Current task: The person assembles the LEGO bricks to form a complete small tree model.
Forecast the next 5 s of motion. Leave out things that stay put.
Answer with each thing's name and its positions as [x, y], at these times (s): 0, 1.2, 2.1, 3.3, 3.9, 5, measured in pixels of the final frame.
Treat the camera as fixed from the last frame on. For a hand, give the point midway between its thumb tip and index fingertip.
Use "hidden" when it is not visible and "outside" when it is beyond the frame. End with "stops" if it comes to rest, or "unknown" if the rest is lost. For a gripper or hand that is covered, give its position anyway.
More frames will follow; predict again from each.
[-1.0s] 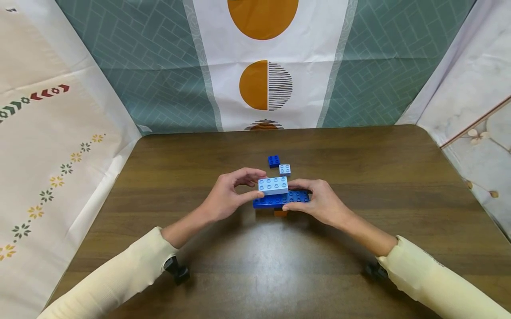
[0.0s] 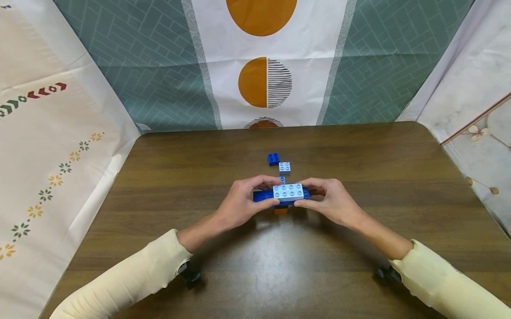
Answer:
left hand: [277, 194] [277, 195] [278, 195] [278, 195] [277, 191] [268, 155]

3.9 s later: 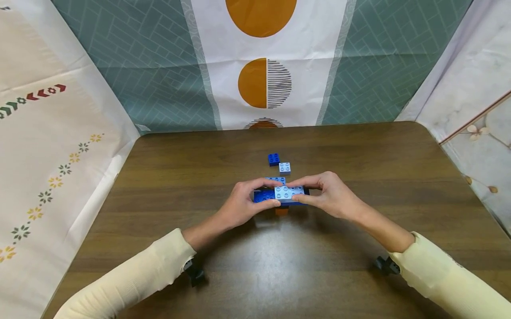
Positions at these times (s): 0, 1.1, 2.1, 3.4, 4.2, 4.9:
left hand: [277, 192] [268, 155] [272, 157] [281, 162] [286, 167] [276, 168]

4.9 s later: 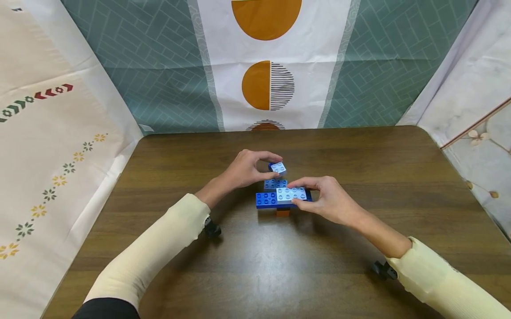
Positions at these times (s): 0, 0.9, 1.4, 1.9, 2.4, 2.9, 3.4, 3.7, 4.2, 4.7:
pale blue 2x2 brick: [278, 168] [269, 193] stops
left hand: [278, 169] [266, 192] [267, 195] [268, 196] [268, 198] [270, 198] [273, 198] [273, 198] [274, 197] [264, 161]

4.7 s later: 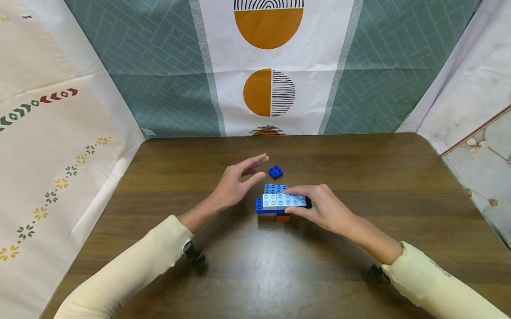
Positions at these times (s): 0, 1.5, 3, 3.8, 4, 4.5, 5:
medium blue 2x4 brick: [275, 189] [276, 189] [283, 194] stops
left hand: [264, 167] [270, 189] [275, 196] stops

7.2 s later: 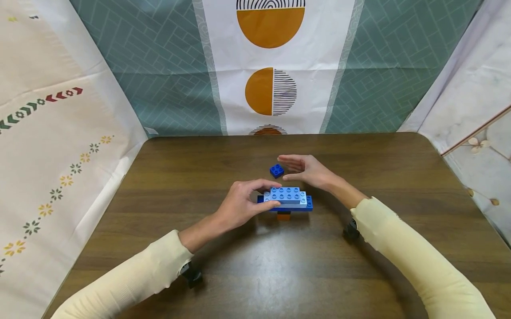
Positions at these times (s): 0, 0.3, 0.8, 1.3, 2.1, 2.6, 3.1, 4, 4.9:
dark blue 2x2 brick: [276, 171] [276, 171] [276, 172] [285, 164] [287, 186] [287, 190] stops
right hand: [279, 167] [275, 168] [274, 170] [284, 162] [286, 185] [285, 189] stops

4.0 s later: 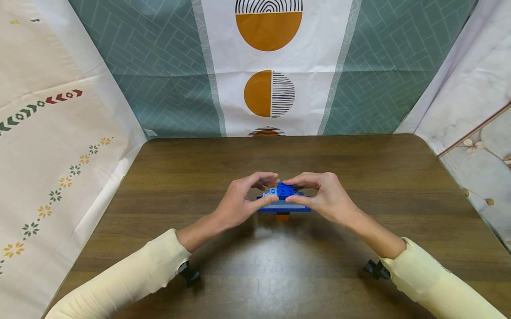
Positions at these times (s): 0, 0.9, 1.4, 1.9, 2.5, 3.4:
left hand: [276, 190] [279, 192] [277, 193] [260, 199] [258, 206] unknown
right hand: [283, 193] [282, 193] [284, 192] [300, 199] [305, 205] unknown

